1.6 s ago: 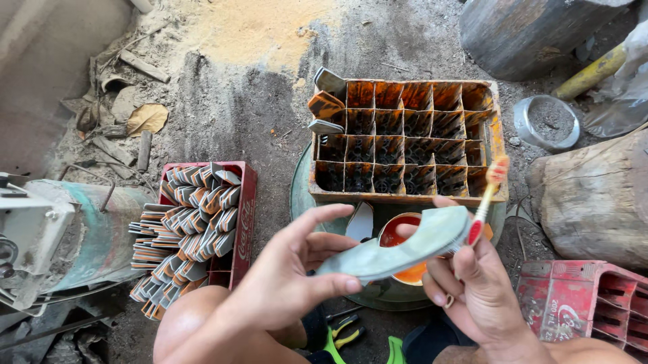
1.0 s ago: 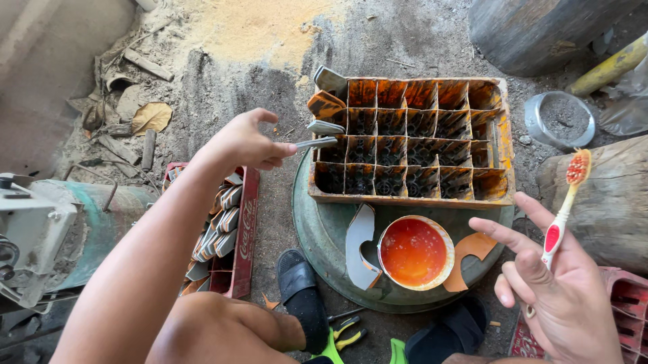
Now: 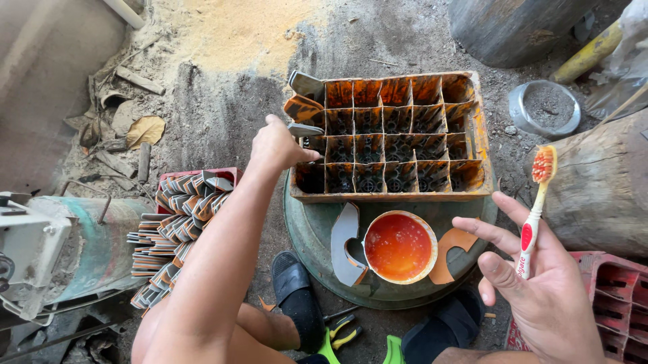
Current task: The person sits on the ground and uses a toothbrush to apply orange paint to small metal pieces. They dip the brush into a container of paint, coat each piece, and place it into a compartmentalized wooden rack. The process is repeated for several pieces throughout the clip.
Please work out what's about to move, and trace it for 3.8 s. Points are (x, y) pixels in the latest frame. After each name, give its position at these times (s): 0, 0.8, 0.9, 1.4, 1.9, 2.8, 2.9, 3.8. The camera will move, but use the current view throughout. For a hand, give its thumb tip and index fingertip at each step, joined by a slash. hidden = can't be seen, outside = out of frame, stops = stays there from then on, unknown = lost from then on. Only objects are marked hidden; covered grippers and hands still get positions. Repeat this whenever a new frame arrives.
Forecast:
red and white toothbrush: (533, 220) (527, 216) (527, 216) (528, 218) (531, 221) (467, 250) (479, 251) (405, 258)
curved orange metal piece: (448, 244) (448, 244) (448, 244) (448, 244) (448, 244) (448, 244) (448, 244) (238, 245)
left hand: (318, 158)/(271, 126) (321, 160)/(276, 127) (323, 159)/(276, 127) (310, 159)/(272, 133) (316, 197)/(293, 197) (389, 278)/(383, 277) (397, 286)/(390, 285) (274, 271)/(260, 279)
right hand: (489, 255)/(498, 197) (482, 251)/(494, 195) (483, 253)/(493, 196) (481, 255)/(491, 199) (484, 256)/(491, 202) (444, 266)/(455, 264) (453, 265)/(461, 265) (414, 273)/(410, 259)

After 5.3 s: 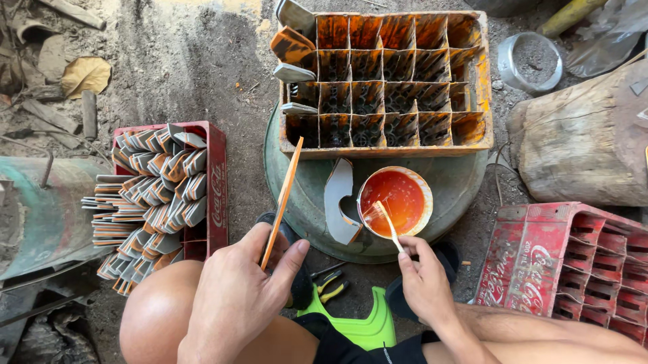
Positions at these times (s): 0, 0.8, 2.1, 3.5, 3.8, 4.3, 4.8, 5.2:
red and white toothbrush: (396, 240) (487, 201) (433, 184) (392, 224) (376, 239) (389, 221) (380, 218) (410, 192)
curved orange metal piece: (282, 202) (310, 187) (344, 195) (341, 205) (343, 209) (333, 204) (329, 195) (327, 194)
left hand: (306, 244)/(281, 255) (297, 228)/(308, 226) (328, 243)/(338, 238) (267, 267)/(323, 245) (270, 267)/(323, 245) (268, 255)/(318, 242) (278, 236)/(313, 240) (281, 234)/(311, 240)
right hand: (399, 259)/(397, 245) (500, 229)/(496, 194) (433, 209)/(436, 171) (408, 251)/(390, 219) (404, 262)/(382, 227) (396, 251)/(385, 218) (399, 240)/(389, 205) (416, 218)/(413, 183)

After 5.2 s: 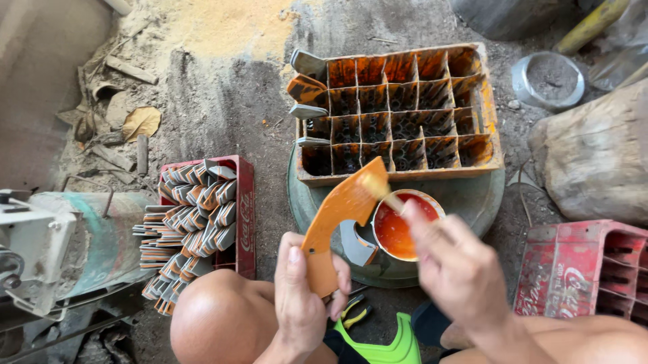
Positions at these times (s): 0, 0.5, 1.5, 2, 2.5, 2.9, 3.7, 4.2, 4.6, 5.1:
red and white toothbrush: (407, 211) (452, 217) (460, 232) (406, 252) (428, 232) (446, 227) (399, 258) (414, 249) (419, 296) (430, 258)
curved orange metal piece: (334, 214) (382, 235) (385, 240) (382, 230) (383, 233) (383, 230) (368, 221) (363, 217) (384, 301) (380, 254)
left hand: (291, 250)/(318, 256) (368, 278)/(343, 252) (364, 288)/(353, 258) (360, 277)/(349, 255) (362, 280)/(349, 249) (369, 285)/(346, 246) (338, 261)/(326, 233) (333, 258)/(322, 229) (370, 304)/(368, 262) (414, 325)/(398, 251)
right hand: (415, 235)/(408, 203) (477, 239)/(463, 209) (475, 251)/(466, 222) (430, 269)/(415, 240) (447, 250)/(442, 220) (461, 250)/(455, 221) (421, 286)/(400, 254) (430, 267)/(417, 241) (414, 322)/(407, 277) (393, 295)/(411, 286)

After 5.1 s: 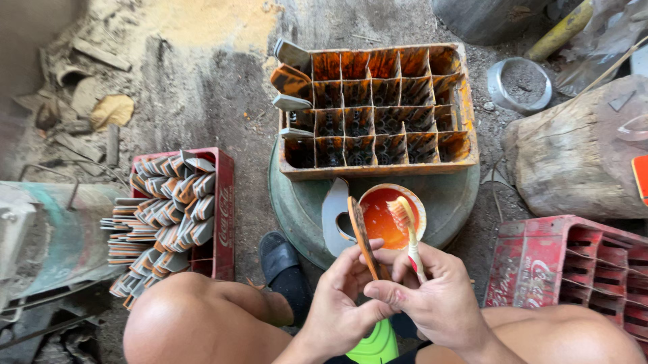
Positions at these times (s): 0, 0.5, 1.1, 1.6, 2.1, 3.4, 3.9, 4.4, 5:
red and white toothbrush: (413, 248) (386, 227) (383, 254) (464, 223) (418, 229) (439, 222) (404, 263) (430, 227) (432, 227)
curved orange metal piece: (364, 245) (302, 235) (294, 233) (338, 262) (357, 278) (365, 279) (354, 275) (349, 275) (353, 222)
left hand: (398, 312)/(382, 242) (331, 267)/(323, 236) (320, 262)/(313, 232) (332, 286)/(356, 263) (355, 312)/(378, 289) (357, 331)/(382, 306) (353, 325)/(374, 297) (351, 325)/(370, 295) (305, 252)/(329, 215)
right hand: (378, 284)/(395, 276) (391, 241)/(393, 232) (390, 267)/(385, 259) (475, 247)/(466, 226) (426, 253)/(420, 228) (447, 248)/(442, 220) (425, 270)/(414, 242) (438, 252)/(432, 224) (452, 251)/(447, 225)

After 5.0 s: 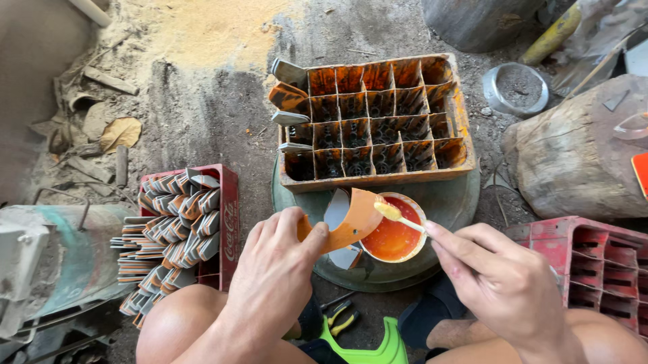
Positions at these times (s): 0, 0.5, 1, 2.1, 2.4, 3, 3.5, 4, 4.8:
red and white toothbrush: (423, 231) (435, 214) (396, 244) (411, 240) (414, 239) (438, 214) (399, 244) (416, 214) (461, 236)
curved orange metal piece: (346, 229) (345, 224) (344, 224) (352, 239) (354, 242) (353, 236) (344, 230) (339, 225) (400, 285)
left hand: (300, 259)/(323, 223) (303, 259)/(320, 221) (307, 257)/(322, 220) (303, 263)/(329, 232) (305, 265)/(331, 234) (301, 263)/(328, 230) (303, 259)/(320, 225) (304, 261)/(318, 224) (362, 321)/(375, 260)
right hand: (444, 254)/(438, 229) (440, 234)/(435, 209) (412, 252)/(406, 228) (423, 254)/(411, 231) (429, 241)/(419, 215) (440, 234)/(435, 211) (418, 256)/(407, 231) (425, 235)/(419, 211) (450, 281)/(422, 231)

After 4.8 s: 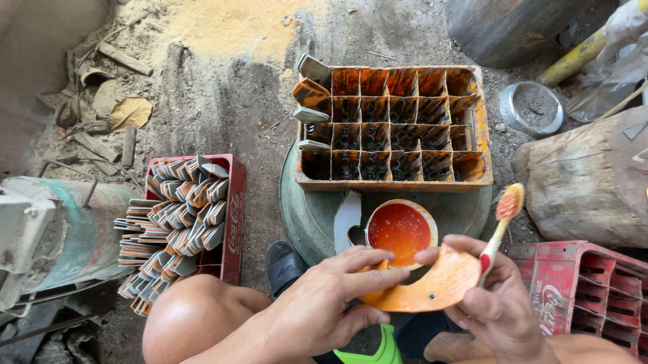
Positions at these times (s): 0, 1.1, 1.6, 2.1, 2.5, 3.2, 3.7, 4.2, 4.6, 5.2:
red and white toothbrush: (491, 249) (536, 203) (538, 197) (541, 201) (543, 205) (558, 215) (555, 226) (535, 225) (450, 223) (447, 231)
curved orange metal piece: (425, 292) (285, 128) (314, 121) stops
small stack of curved gray metal pieces: (344, 224) (344, 224) (344, 224) (344, 224) (344, 224) (344, 224) (359, 217) (347, 220) (404, 246) (401, 276)
left hand: (387, 326)/(404, 265) (257, 136)/(238, 103) (307, 114)/(279, 101) (310, 107)/(288, 113) (300, 104)/(279, 110) (297, 213)/(283, 220) (355, 226)/(331, 217) (346, 224)/(327, 218) (400, 270)/(376, 259) (379, 252)/(373, 256)
right hand: (478, 293)/(448, 239) (542, 214)/(501, 186) (539, 212)/(502, 186) (541, 217)/(505, 190) (545, 221)/(505, 194) (553, 233)/(514, 204) (538, 248)/(510, 215) (520, 247)/(493, 217) (425, 249)/(425, 228) (431, 244)/(426, 243)

